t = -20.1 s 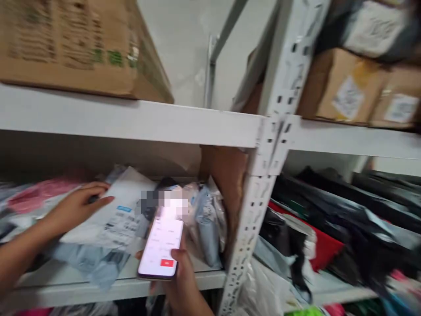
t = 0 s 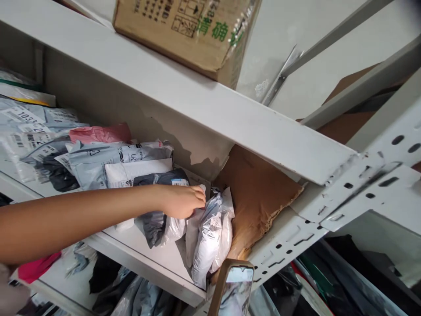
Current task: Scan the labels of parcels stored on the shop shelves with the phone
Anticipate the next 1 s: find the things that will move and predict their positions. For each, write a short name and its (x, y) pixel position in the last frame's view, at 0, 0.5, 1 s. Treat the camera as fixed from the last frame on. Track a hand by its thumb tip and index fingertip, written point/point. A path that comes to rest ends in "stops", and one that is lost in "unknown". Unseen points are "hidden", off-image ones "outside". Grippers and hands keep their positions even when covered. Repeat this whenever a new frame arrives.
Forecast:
pale blue-grey mailer bag: (208, 237) (209, 229) (211, 215)
left hand: (193, 211)/(199, 216) (204, 205)/(210, 208) (212, 197)/(211, 193)

